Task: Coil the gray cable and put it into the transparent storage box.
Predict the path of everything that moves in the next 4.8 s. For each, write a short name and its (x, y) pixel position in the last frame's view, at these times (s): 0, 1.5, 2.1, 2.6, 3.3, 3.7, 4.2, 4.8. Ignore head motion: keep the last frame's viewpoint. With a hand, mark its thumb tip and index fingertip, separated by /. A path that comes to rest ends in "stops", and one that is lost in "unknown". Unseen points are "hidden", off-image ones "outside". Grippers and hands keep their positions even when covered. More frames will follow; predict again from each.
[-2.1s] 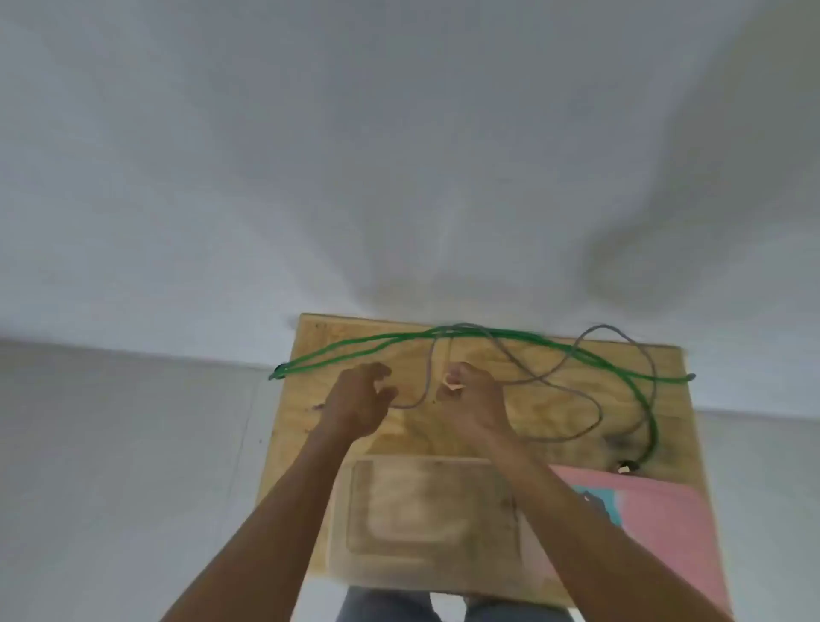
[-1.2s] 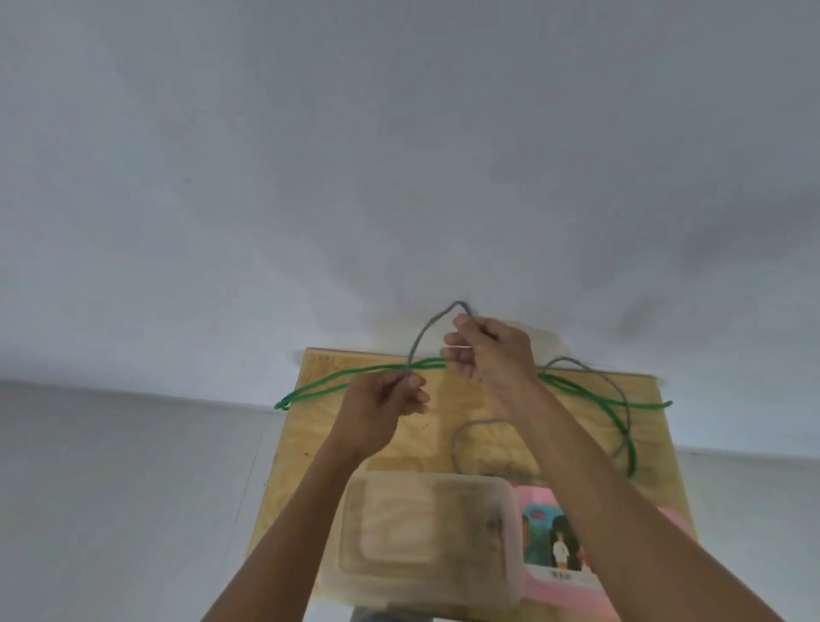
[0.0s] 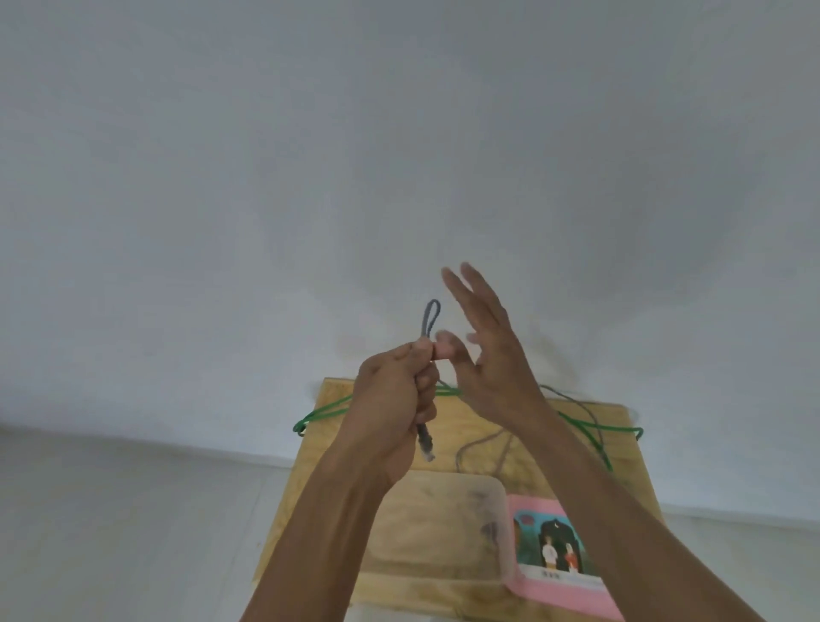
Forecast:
gray cable: (428, 331) (437, 367) (432, 337) (474, 316) (461, 308) (454, 309) (490, 293) (482, 253)
left hand: (423, 344)/(455, 358) (415, 293)/(444, 301) (440, 302)/(454, 317) (441, 307)/(459, 356) (469, 255)/(484, 259) (465, 271)/(470, 290) (495, 250)/(520, 273) (491, 212)/(511, 214)
right hand: (442, 327)/(440, 277) (432, 361)/(422, 393) (433, 377)/(438, 402) (451, 317)/(462, 321) (453, 320)/(457, 347) (465, 312)/(468, 332) (500, 238)/(499, 252) (481, 291)/(462, 299)

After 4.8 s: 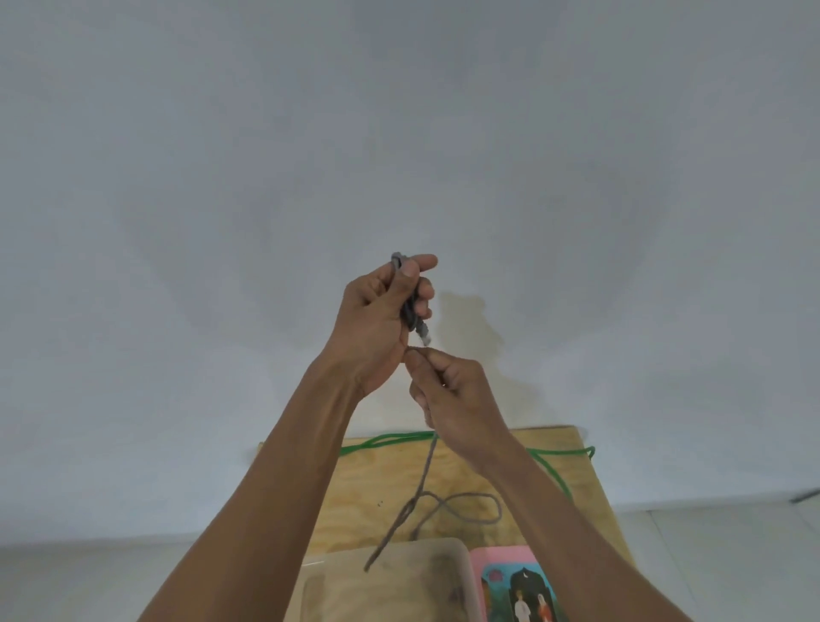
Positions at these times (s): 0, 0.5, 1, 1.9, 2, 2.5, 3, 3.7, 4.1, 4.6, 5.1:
gray cable: (410, 308) (427, 351) (425, 318) (435, 345) (444, 340) (448, 318) (393, 308) (422, 335) (438, 333) (405, 293) (438, 352)
left hand: (412, 267)/(434, 266) (409, 284)/(454, 351) (422, 270)/(458, 293) (425, 323)/(426, 387) (439, 329)/(435, 390) (450, 324)/(450, 376) (388, 254)/(420, 272) (412, 296)/(439, 347) (439, 289)/(470, 317) (396, 245)/(426, 273) (427, 298)/(458, 365)
right hand: (412, 354)/(392, 364) (425, 307)/(446, 310) (421, 348)/(427, 374) (430, 289)/(447, 282) (435, 283)/(451, 265) (456, 254)/(460, 256) (409, 353)/(412, 397) (424, 270)/(427, 283) (433, 286)/(446, 330) (411, 346)/(396, 354) (431, 284)/(449, 282)

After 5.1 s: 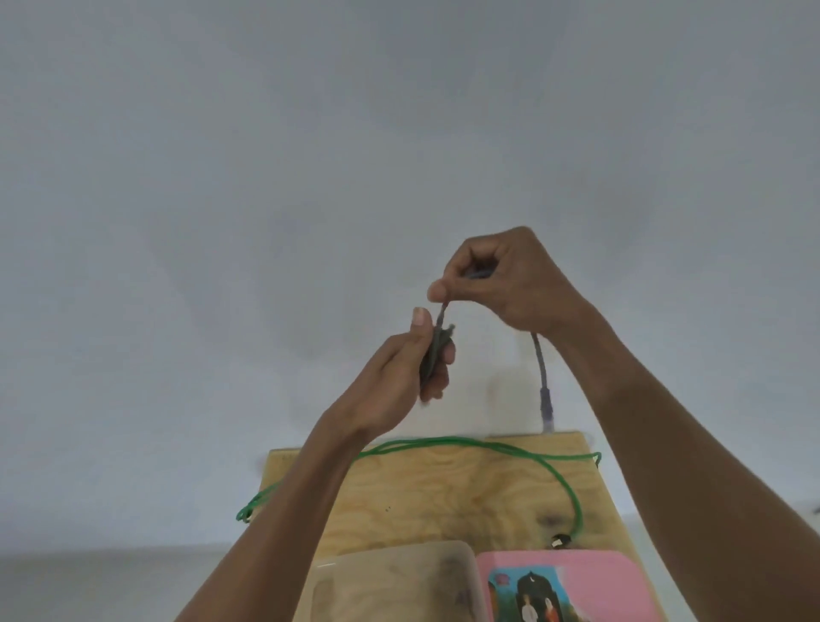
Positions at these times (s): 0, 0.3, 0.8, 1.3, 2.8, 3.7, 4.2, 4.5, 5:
gray cable: (436, 353) (439, 318) (389, 278) (424, 351) (392, 331) (412, 340) (411, 357) (410, 367) (423, 357)
left hand: (424, 303)/(455, 365) (417, 274)/(472, 309) (411, 269)/(429, 297) (392, 285)/(425, 364) (346, 300)/(393, 340) (367, 303)/(389, 351) (369, 302)/(388, 359) (374, 315)/(401, 376) (428, 332)/(423, 361)
right hand: (427, 290)/(444, 288) (432, 307)/(436, 338) (410, 348)/(409, 362) (401, 335)/(419, 331) (397, 344)/(403, 336) (405, 344)/(398, 327) (408, 341)/(405, 313) (407, 352)/(407, 336) (430, 344)/(426, 332)

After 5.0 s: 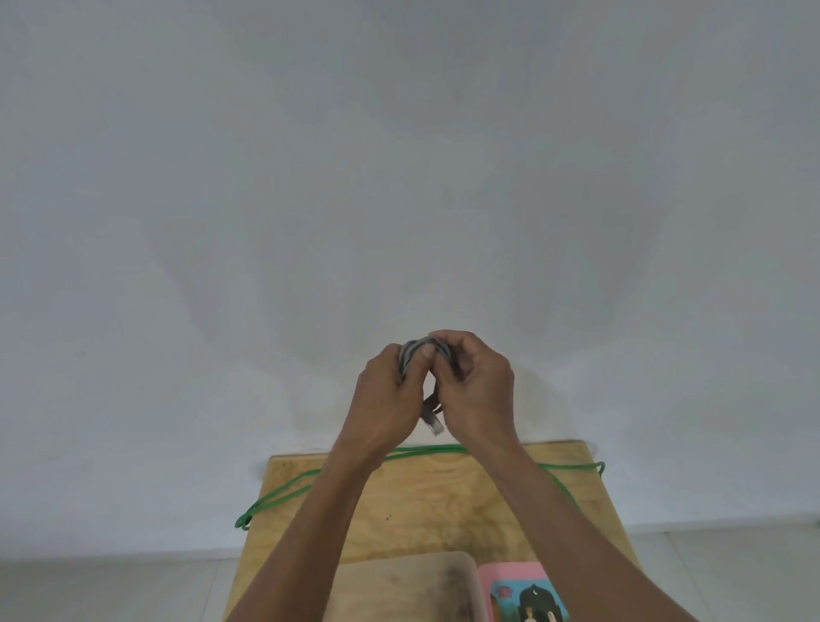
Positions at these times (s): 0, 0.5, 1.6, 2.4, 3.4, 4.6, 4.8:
gray cable: (427, 365) (427, 361) (459, 443) (427, 540) (331, 619) stops
left hand: (432, 340)/(427, 369) (419, 340)/(422, 363) (441, 396)/(449, 434) (340, 507)/(333, 501) (296, 583)/(307, 583) (297, 582)/(307, 581) (303, 573)/(303, 570)
right hand: (434, 353)/(430, 340) (433, 348)/(425, 336) (456, 424)/(462, 405) (430, 516)/(438, 500) (343, 596)/(344, 587) (377, 603)/(376, 586) (383, 572)/(382, 555)

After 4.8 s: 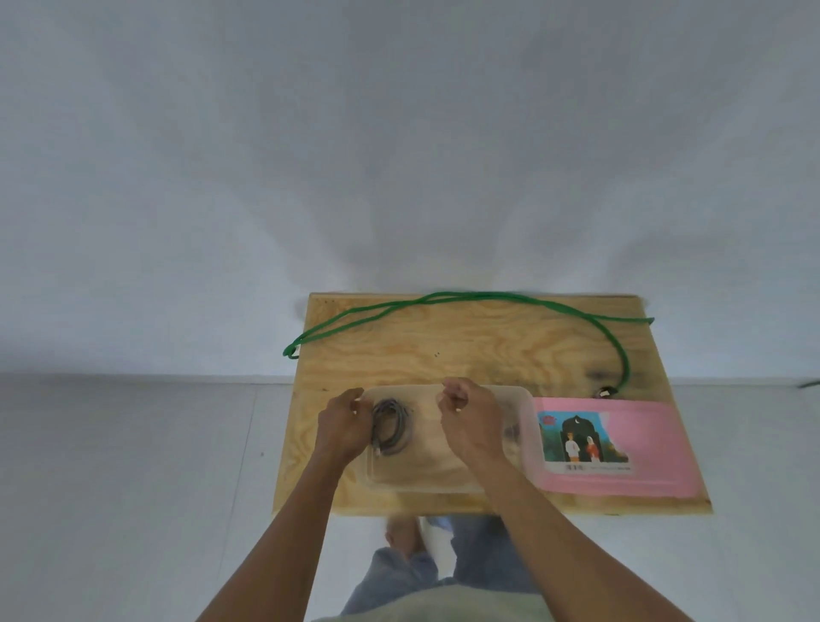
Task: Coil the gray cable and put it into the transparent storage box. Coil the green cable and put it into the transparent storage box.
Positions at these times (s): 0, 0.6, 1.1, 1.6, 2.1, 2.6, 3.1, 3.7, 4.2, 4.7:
green cable with black plugs: (468, 298) (468, 298) (473, 309) (437, 268) (464, 105) (417, 54) (397, 26) (367, 129) (435, 238) (471, 148)
left hand: (366, 394)/(363, 392) (378, 320)/(369, 310) (385, 321)/(382, 332) (366, 255)/(359, 281) (363, 114)/(383, 165) (343, 35)/(384, 65) (481, 128)/(491, 152) (261, 143)/(320, 153) (470, 65)/(508, 71) (597, 25)/(644, 38)
right hand: (445, 397)/(442, 384) (434, 307)/(431, 291) (432, 316)/(417, 305) (457, 261)/(458, 263) (491, 116)/(494, 115) (473, 297)/(461, 287) (476, 191)/(467, 181) (366, 248)/(367, 224) (415, 84)/(371, 49) (502, 64)/(456, 80)

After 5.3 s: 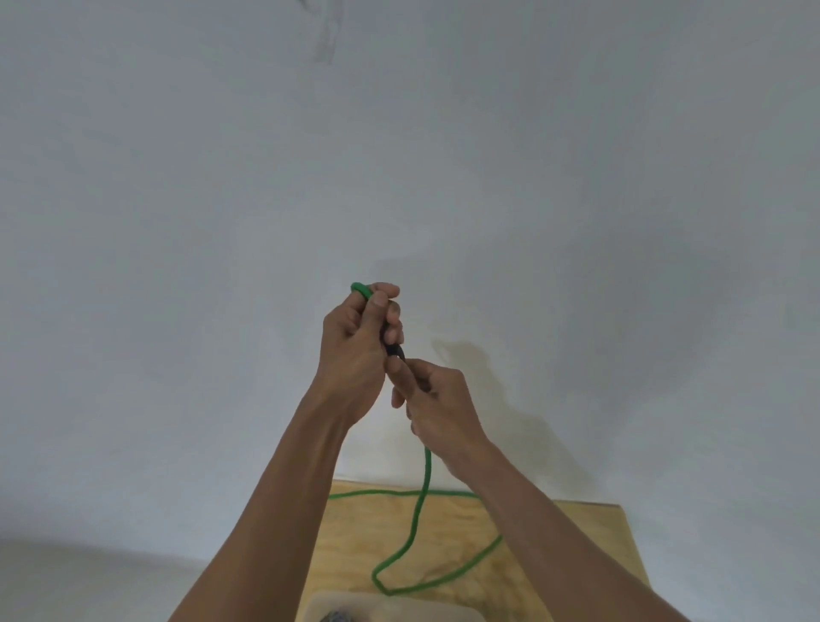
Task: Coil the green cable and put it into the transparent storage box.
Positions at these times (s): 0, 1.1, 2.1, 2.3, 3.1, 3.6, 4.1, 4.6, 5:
green cable with black plugs: (395, 359) (406, 375) (424, 380) (419, 355) (404, 363) (436, 379) (419, 340) (390, 370) (435, 395)
left hand: (382, 294)/(400, 297) (388, 316)/(406, 318) (439, 326)/(453, 356) (426, 295)/(439, 322) (401, 330)/(411, 380) (451, 334)/(463, 369) (427, 294)/(443, 321) (395, 326)/(412, 356) (415, 330)/(465, 396)
right hand: (391, 355)/(390, 396) (395, 374)/(406, 394) (424, 358)/(423, 375) (420, 359)/(418, 377) (404, 347)/(402, 348) (431, 340)/(429, 355) (415, 365)/(410, 397) (401, 388)/(397, 378) (424, 347)/(434, 333)

